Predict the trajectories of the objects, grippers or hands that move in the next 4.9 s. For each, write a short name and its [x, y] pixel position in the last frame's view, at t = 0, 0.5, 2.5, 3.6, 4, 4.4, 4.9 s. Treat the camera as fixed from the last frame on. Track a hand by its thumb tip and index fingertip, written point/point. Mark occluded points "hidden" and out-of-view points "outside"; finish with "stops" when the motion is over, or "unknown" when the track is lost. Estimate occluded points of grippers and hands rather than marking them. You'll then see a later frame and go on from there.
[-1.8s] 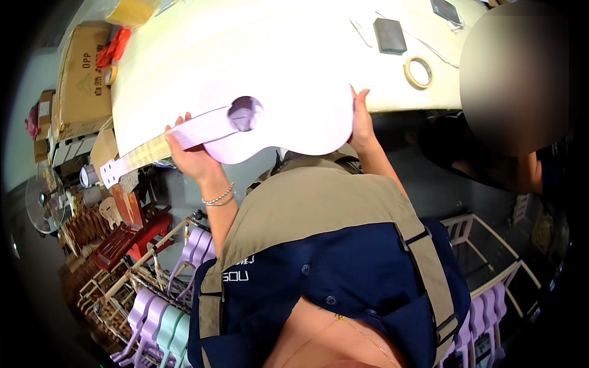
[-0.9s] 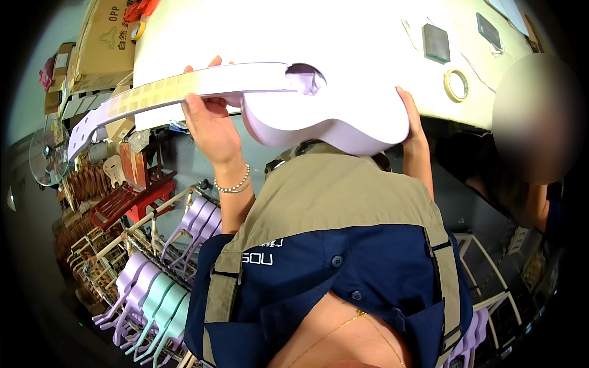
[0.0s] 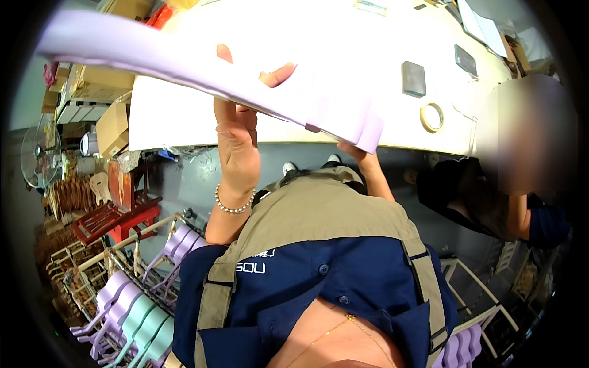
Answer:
lavender ukulele: [299, 106] [295, 88] [228, 142] [287, 96] [301, 91] [309, 96] [314, 96]
left hand: [220, 132]/[224, 51] [204, 100]/[211, 39] [171, 141]/[172, 131] [257, 83]/[276, 67] [279, 70]/[284, 65] [291, 78]/[293, 70] [298, 77]/[299, 71]
right hand: [338, 144]/[345, 125] [349, 145]/[355, 133] [321, 136]/[336, 87] [311, 129]/[331, 76] [336, 132]/[344, 108] [338, 124]/[347, 109] [330, 127]/[340, 99]

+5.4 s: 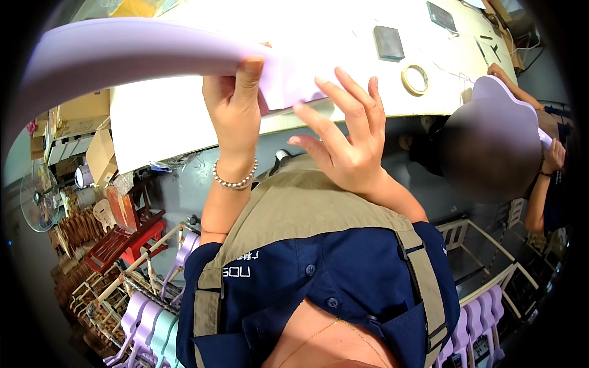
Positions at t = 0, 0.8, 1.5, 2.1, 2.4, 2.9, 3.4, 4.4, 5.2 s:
lavender ukulele: [271, 78] [269, 93] [268, 71] [272, 65] [276, 80] [281, 87] [280, 83] stops
small metal blade: [357, 40] [357, 40] [357, 40] [360, 33] [354, 93] [329, 116] [330, 112] hidden [326, 112]
left hand: [247, 59]/[253, 46] [213, 91]/[237, 65] [257, 43]/[166, 33] [310, 72]/[287, 24] [330, 111]/[276, 32] [338, 130]/[282, 31] [338, 123]/[281, 25] [336, 122]/[277, 25] [327, 119]/[272, 27]
right hand: [298, 137]/[301, 107] [318, 111]/[337, 106] [363, 44]/[366, 42] [357, 39]/[363, 39] [349, 100]/[363, 86] [335, 126]/[340, 106] [334, 123]/[340, 101] unknown

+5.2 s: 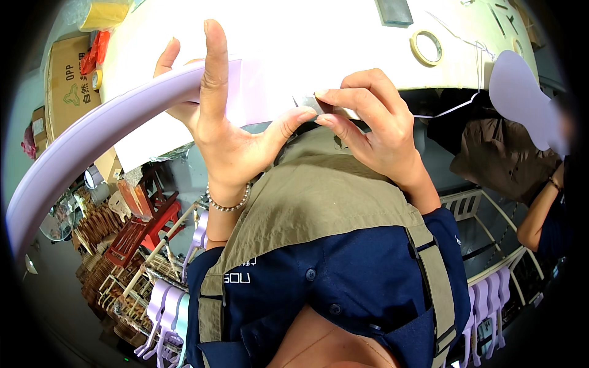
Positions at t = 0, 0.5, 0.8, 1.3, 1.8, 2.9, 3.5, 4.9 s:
lavender ukulele: [241, 89] [241, 89] [240, 87] [246, 88] [239, 80] [240, 67] stops
small metal blade: [318, 104] [317, 103] [317, 103] [319, 28] [358, 14] [312, 79] stops
left hand: [317, 117]/[216, 22] [317, 117]/[214, 23] [317, 117]/[215, 22] [265, 221]/[201, 27] [307, 81]/[213, 6] [323, 95]/outside [323, 97]/outside [324, 96]/outside

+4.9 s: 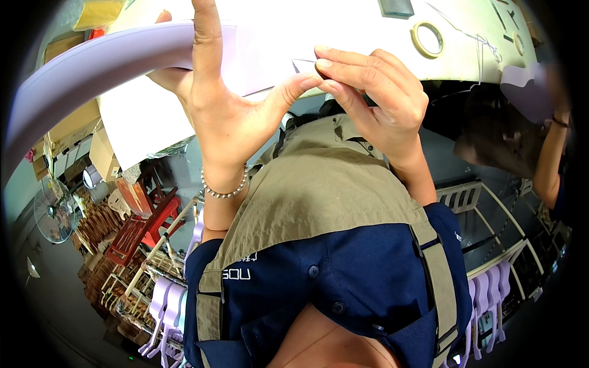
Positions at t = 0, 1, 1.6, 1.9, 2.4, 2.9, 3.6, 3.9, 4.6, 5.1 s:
lavender ukulele: [237, 57] [216, 59] [229, 62] [231, 62] [233, 63] [231, 64] [229, 46] [236, 33] [253, 24] [250, 35]
small metal blade: [312, 68] [337, 40] [307, 63] [310, 63] [310, 63] [310, 64] [324, 8] hidden hidden hidden
left hand: [325, 88]/outside [252, 40]/outside [314, 79]/outside [313, 81]/outside [318, 82]/outside [317, 83]/outside [229, 138]/outside [231, 102]/outside [207, 77]/outside [192, 88]/outside
right hand: [323, 83]/[332, 68] [340, 57]/[340, 40] [321, 76]/[324, 60] [324, 77]/[326, 61] [323, 77]/[327, 61] [322, 79]/[326, 62] [265, 42]/outside outside [289, 23]/outside [290, 28]/[279, 4]

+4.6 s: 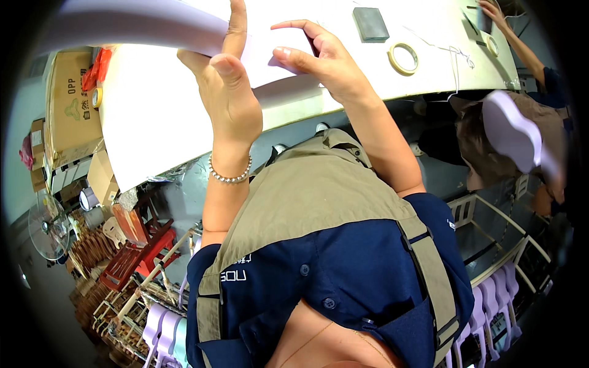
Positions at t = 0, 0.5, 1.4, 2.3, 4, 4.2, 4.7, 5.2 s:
lavender ukulele: [253, 46] [251, 54] [243, 88] [264, 37] [198, 124] [201, 139] [247, 109] [253, 101]
left hand: [225, 71]/outside [215, 75]/outside [201, 132]/[235, 33] [248, 36]/outside [147, 148]/[152, 132] [147, 152]/[147, 132] [191, 132]/[191, 118] [150, 149]/[149, 111]
right hand: [281, 47]/[272, 26] [281, 51]/[273, 33] [301, 42]/[278, 61] [360, 59]/[345, 53] [338, 88]/[310, 87] [332, 95]/[320, 84] [355, 111]/[352, 86] [372, 82]/[347, 75]

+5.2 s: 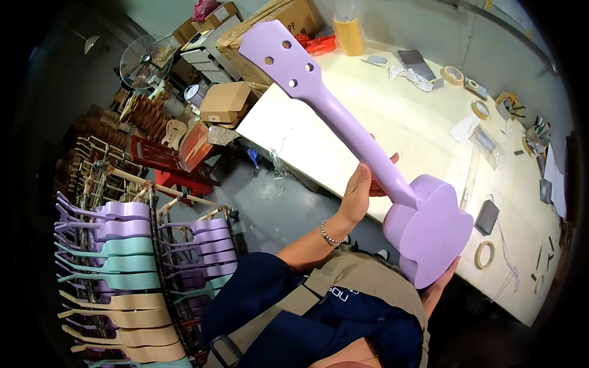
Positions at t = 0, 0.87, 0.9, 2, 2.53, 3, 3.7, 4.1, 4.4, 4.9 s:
lavender ukulele: [407, 202] [399, 161] [403, 160] [455, 196] [443, 176] [425, 171] [415, 179] [418, 178] [425, 177] [440, 183]
roll of beige masking tape: [484, 255] [484, 255] [484, 255] [506, 195] [509, 177] [504, 152] hidden hidden [504, 88] [495, 174]
small torn piece of masking tape: hidden hidden hidden hidden [452, 146] [461, 145] outside outside outside outside
left hand: [362, 162]/[369, 139] [379, 112]/[374, 93] [386, 110]/[380, 91] [464, 179]/[473, 179] [440, 140]/[442, 139] [418, 133]/[424, 108] [407, 147]/[415, 138] [413, 145]/[427, 133] [415, 134]/[427, 114] [447, 156]/[450, 147]
right hand: [458, 254]/[449, 237] [453, 239]/[457, 235] [460, 240]/[466, 237] [477, 190]/[486, 182] [492, 173]/[503, 154] [459, 147]/[464, 146] outside outside [481, 94]/[489, 72] [454, 167]/[472, 147]

